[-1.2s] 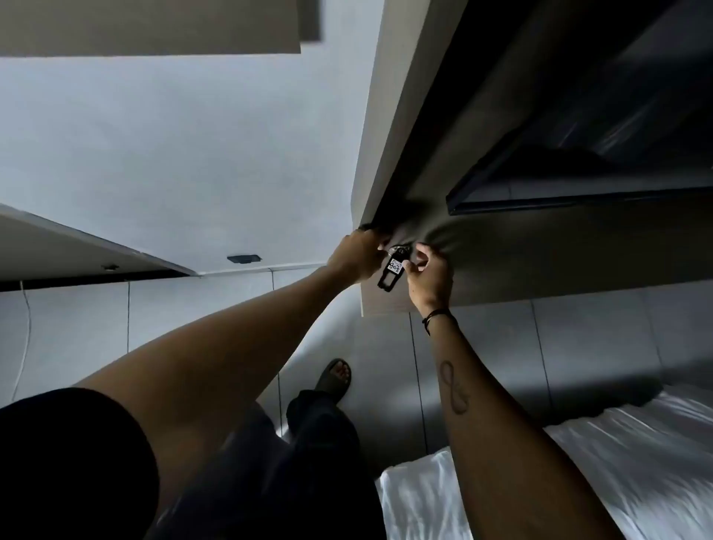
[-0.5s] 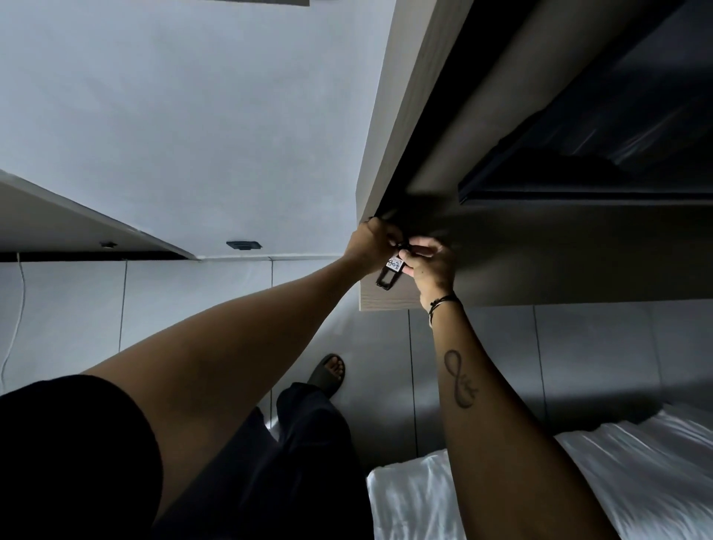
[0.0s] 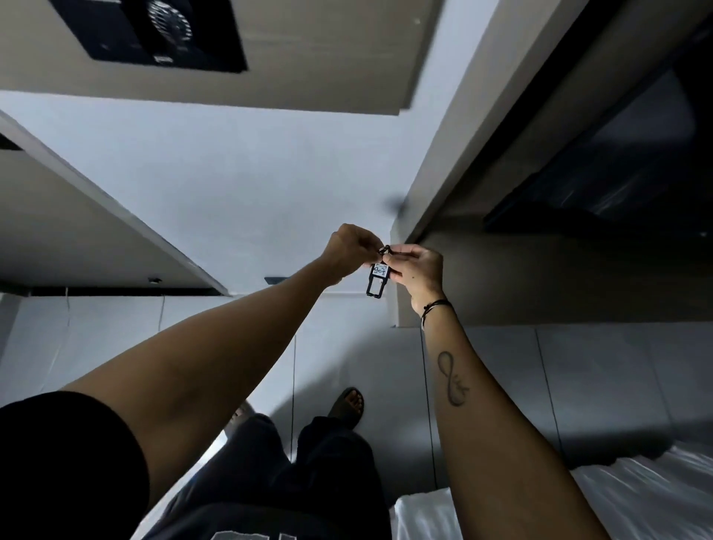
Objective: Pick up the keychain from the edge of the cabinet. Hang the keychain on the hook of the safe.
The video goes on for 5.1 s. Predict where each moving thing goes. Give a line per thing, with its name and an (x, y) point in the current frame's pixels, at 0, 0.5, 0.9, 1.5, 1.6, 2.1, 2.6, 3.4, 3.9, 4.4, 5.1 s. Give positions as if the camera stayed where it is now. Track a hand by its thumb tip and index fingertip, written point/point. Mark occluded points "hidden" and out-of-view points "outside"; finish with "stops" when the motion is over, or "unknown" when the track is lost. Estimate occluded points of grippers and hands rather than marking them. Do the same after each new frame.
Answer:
black keychain with QR tag: (380, 272) (250, 205) (105, 123) outside outside outside outside outside outside outside outside
left hand: (373, 263)/(375, 256) (236, 199)/(241, 186) (86, 111)/(71, 90) outside outside outside outside outside outside outside outside
right hand: (386, 263)/(388, 256) (252, 191)/(263, 181) (108, 97)/(102, 78) outside outside outside outside outside outside outside outside

